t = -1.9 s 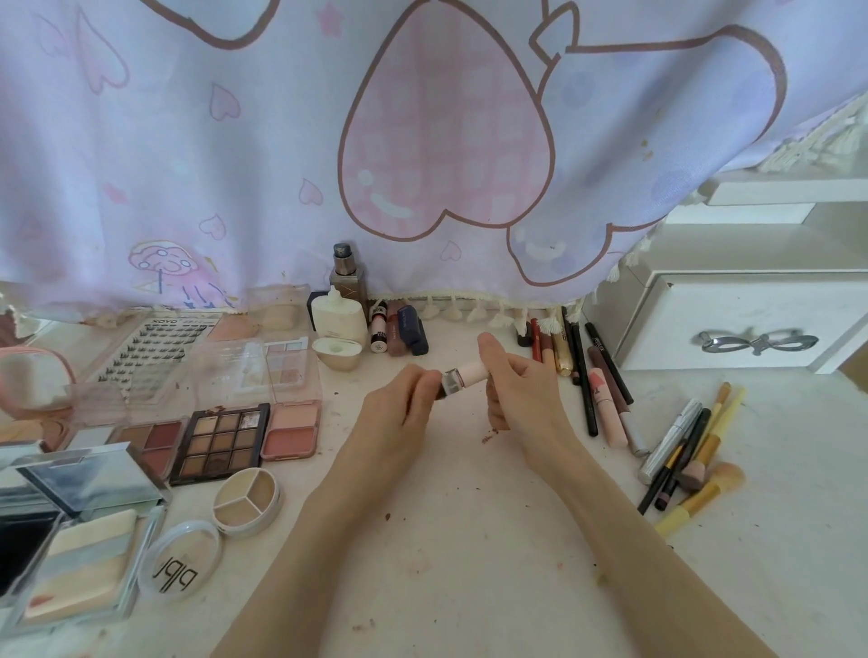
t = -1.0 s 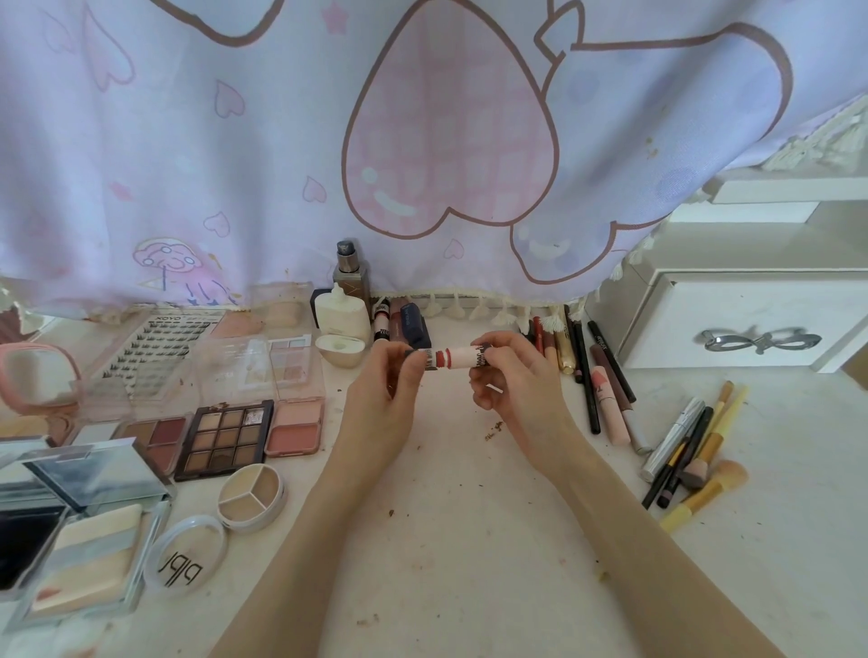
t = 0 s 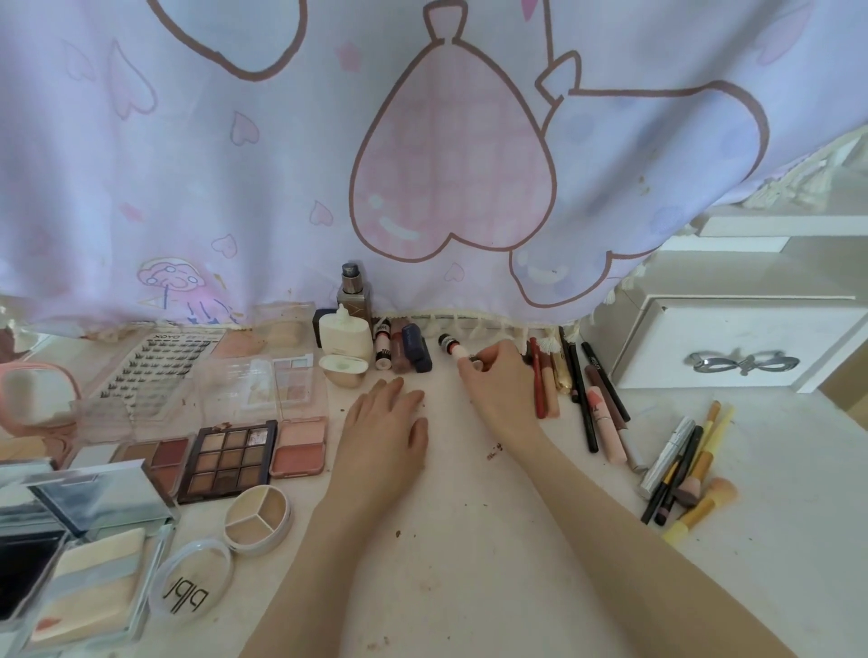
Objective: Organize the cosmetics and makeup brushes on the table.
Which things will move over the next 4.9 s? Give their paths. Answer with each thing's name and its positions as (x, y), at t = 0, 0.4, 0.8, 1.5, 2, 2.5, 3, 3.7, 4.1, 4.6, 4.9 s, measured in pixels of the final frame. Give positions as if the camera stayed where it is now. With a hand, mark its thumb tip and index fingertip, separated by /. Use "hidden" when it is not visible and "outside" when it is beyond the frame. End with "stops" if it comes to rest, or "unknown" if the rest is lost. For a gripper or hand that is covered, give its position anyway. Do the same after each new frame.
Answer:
pale pink lip tint with black patterned ends: (458, 351) (433, 344) stops
pink lip balm tube: (601, 411) (601, 411) (601, 411) (597, 406) (489, 391) (463, 405) (469, 407) (438, 429) (433, 413) (444, 374) (472, 388)
pink lip balm cap: (613, 446) (613, 446) hidden hidden hidden (490, 399) hidden hidden (486, 425) (478, 398) (492, 391)
left hand: (418, 407)/(418, 376) (421, 411)/(420, 373) (422, 413)/(421, 374) (422, 412)/(421, 373) (464, 408)/(459, 347) (443, 387)/(444, 426) (452, 396)/(457, 417) (422, 387)/(418, 417) (413, 371)/(418, 393) (436, 392)/(432, 392) (469, 407)/(460, 404)
right hand: (463, 349)/(478, 362) (444, 355)/(441, 356) (518, 389)/(515, 387) (594, 391)/(614, 419) (491, 383)/(494, 403) (485, 382)/(479, 393) (484, 387)/(477, 398) (434, 437)/(441, 438) (450, 422)/(457, 409) (470, 399)/(458, 392) (480, 383)/(471, 387)

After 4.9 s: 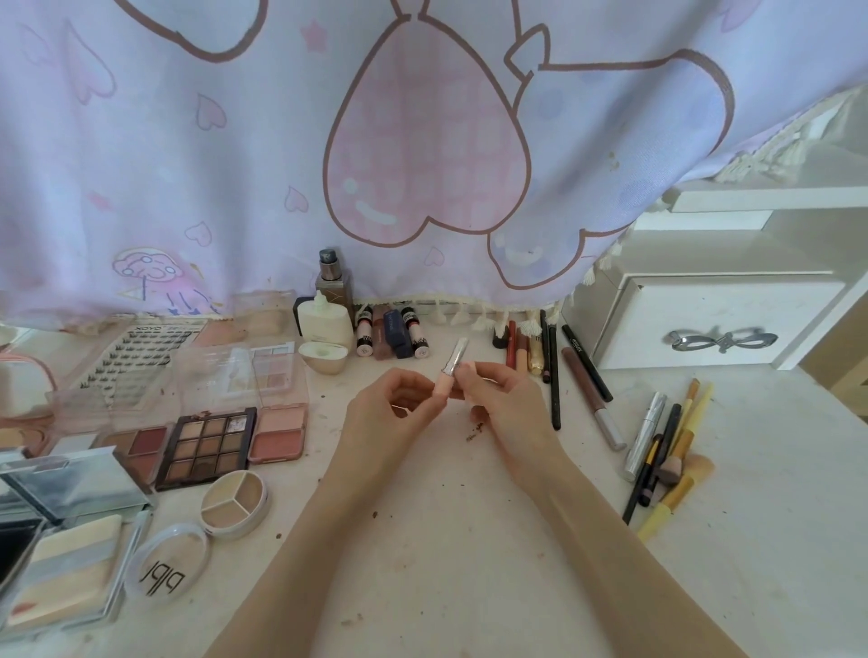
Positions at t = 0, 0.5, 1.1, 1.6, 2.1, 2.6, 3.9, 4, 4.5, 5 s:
pink lip balm tube: (449, 370) (448, 365) (435, 345) stops
pink lip balm cap: (469, 373) (465, 377) (442, 328) (444, 335) stops
brown lip gloss with white cap: (593, 399) (593, 399) (593, 399) (593, 399) (582, 375) (589, 369) (447, 380) (449, 375) (454, 377) (460, 374)
left hand: (446, 389)/(437, 386) (436, 386)/(440, 386) (402, 390)/(407, 366) (400, 396)/(406, 372) (398, 398)/(403, 374) (399, 392)/(408, 371) (448, 396)/(432, 387) (427, 381)/(428, 397) (439, 383)/(442, 413) (439, 388)/(444, 413)
right hand: (457, 365)/(450, 370) (443, 355)/(446, 372) (434, 331)/(435, 342) (449, 336)/(443, 331) (577, 388)/(598, 380) (596, 360)/(602, 358) (466, 348)/(456, 360) (466, 348)/(450, 354) (459, 355)/(454, 365) (465, 351)/(456, 359)

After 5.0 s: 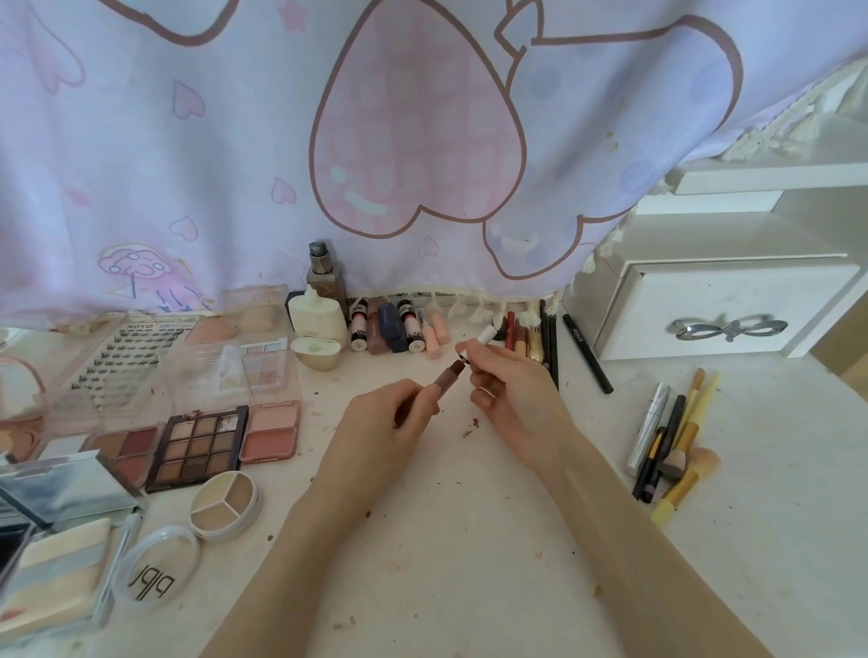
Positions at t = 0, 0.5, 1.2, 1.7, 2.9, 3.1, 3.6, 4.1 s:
brown lip gloss with white cap: (454, 369) (431, 358) (455, 335) (458, 344) stops
gold mascara tube: (534, 341) (534, 341) (534, 341) (534, 341) (546, 336) (540, 333) (509, 354) (510, 340)
left hand: (434, 383)/(439, 409) (418, 368)/(435, 378) (389, 364)/(405, 351) (392, 377)/(409, 376) (408, 398)/(414, 375) (407, 399)/(413, 376) (409, 400)/(413, 376) (406, 393)/(412, 365)
right hand: (459, 345)/(451, 353) (461, 353)/(451, 354) (456, 371)/(453, 368) (467, 360)/(474, 366) (558, 351)/(566, 351) (549, 342)/(564, 342) (511, 365)/(532, 386) (511, 347)/(524, 368)

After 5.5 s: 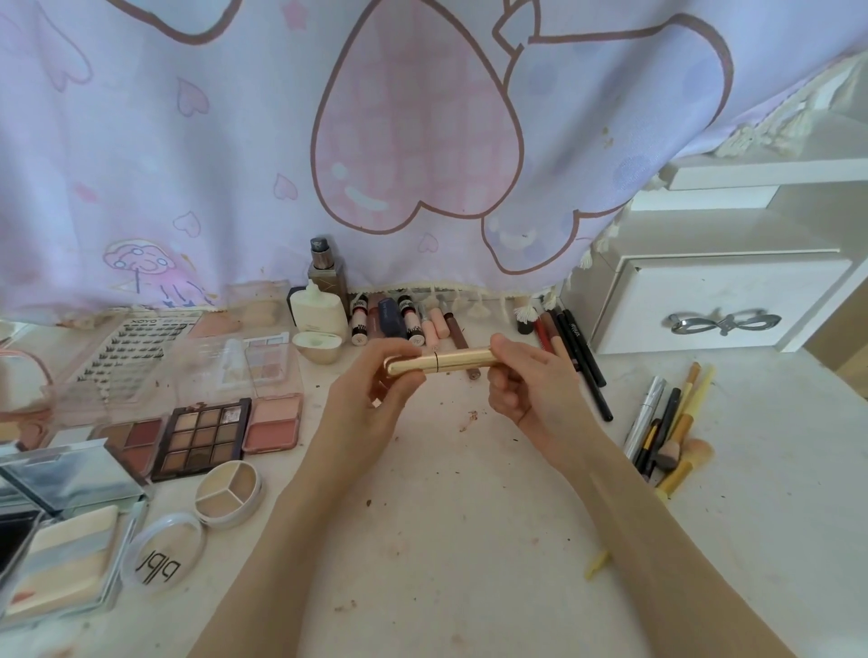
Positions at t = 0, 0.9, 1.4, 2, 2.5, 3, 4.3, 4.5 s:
gold mascara tube: (441, 361) (428, 365) (421, 366) (422, 351) (497, 337) (462, 328) stops
beige concealer with black cap: (525, 322) (525, 322) (525, 322) (525, 322) (525, 322) (525, 322) (439, 360) (444, 366)
left hand: (425, 370)/(424, 347) (376, 336)/(363, 395) (384, 340)/(382, 377) (358, 332)/(378, 369) (400, 376)/(404, 377) (414, 393)/(410, 371) (425, 375)/(431, 350) (427, 371)/(433, 357)
right hand: (488, 339)/(480, 362) (473, 369)/(464, 353) (481, 355)/(472, 352) (461, 378)/(450, 365) (513, 352)/(511, 369) (496, 347)/(487, 352) (470, 337)/(464, 350) (463, 340)/(456, 361)

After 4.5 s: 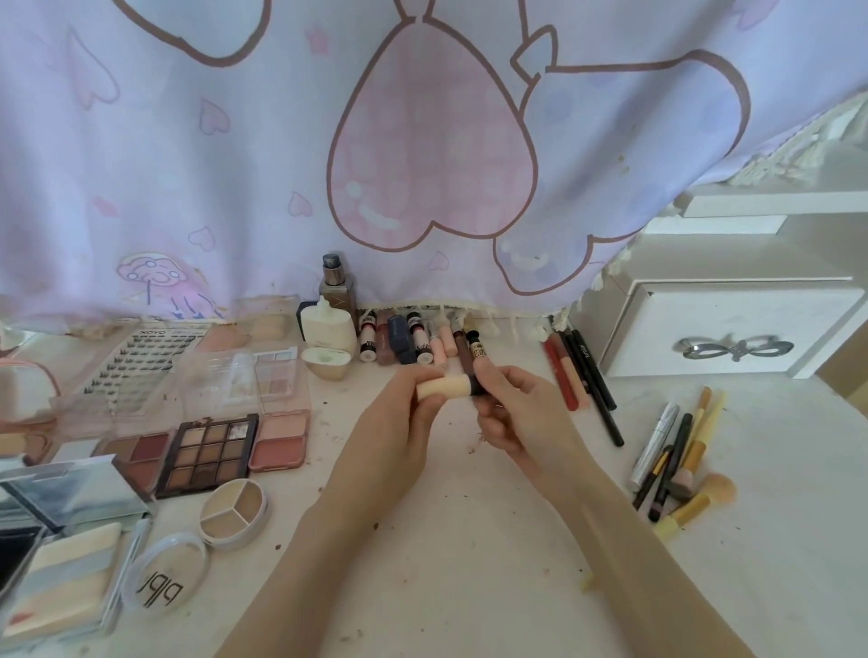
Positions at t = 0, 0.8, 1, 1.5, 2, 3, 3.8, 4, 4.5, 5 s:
beige concealer with black cap: (454, 387) (446, 401) (449, 405) (446, 395) (452, 382) (504, 369) (496, 358) stops
peach lip gloss with brown cap: (571, 372) (571, 372) (571, 372) (571, 372) (571, 372) (571, 372) (571, 372) (568, 374) (576, 378) (592, 374)
left hand: (437, 392)/(444, 377) (417, 374)/(430, 418) (459, 420)/(446, 387) (429, 387)/(430, 418) (430, 388)/(444, 389) (435, 416)/(419, 374) stops
right hand: (474, 361)/(467, 382) (459, 383)/(454, 382) (471, 373)/(464, 390) (476, 375)/(468, 372) (471, 381)/(455, 376) (500, 357)/(523, 375) (569, 382)/(589, 390) (564, 389)/(589, 384) (570, 382)/(596, 397) (591, 367)/(618, 387)

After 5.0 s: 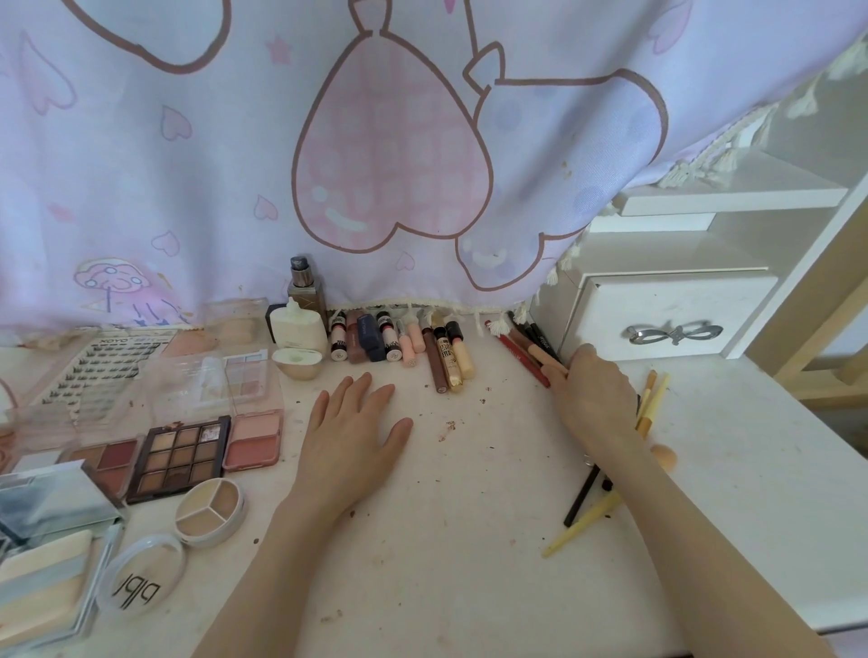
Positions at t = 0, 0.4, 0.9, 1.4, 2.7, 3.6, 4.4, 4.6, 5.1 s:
peach lip gloss with brown cap: (540, 354) (517, 355) (514, 371) (443, 368) (391, 340) (435, 376) (444, 370) (444, 367) (404, 386)
left hand: (405, 408)/(391, 369) (391, 391)/(393, 358) (405, 394)/(400, 352) (405, 393)/(414, 380) (377, 373)/(380, 374) (394, 379)/(408, 410) (397, 377)/(396, 386) (389, 372)/(392, 376) (329, 338)/(367, 366)
right hand: (550, 356)/(574, 373) (531, 361)/(548, 385) (531, 360)/(544, 375) (460, 345)/(460, 355) (445, 367)/(458, 340) (452, 346)/(438, 371) (471, 347)/(454, 361) (468, 354)/(452, 362) (426, 405)/(414, 396)

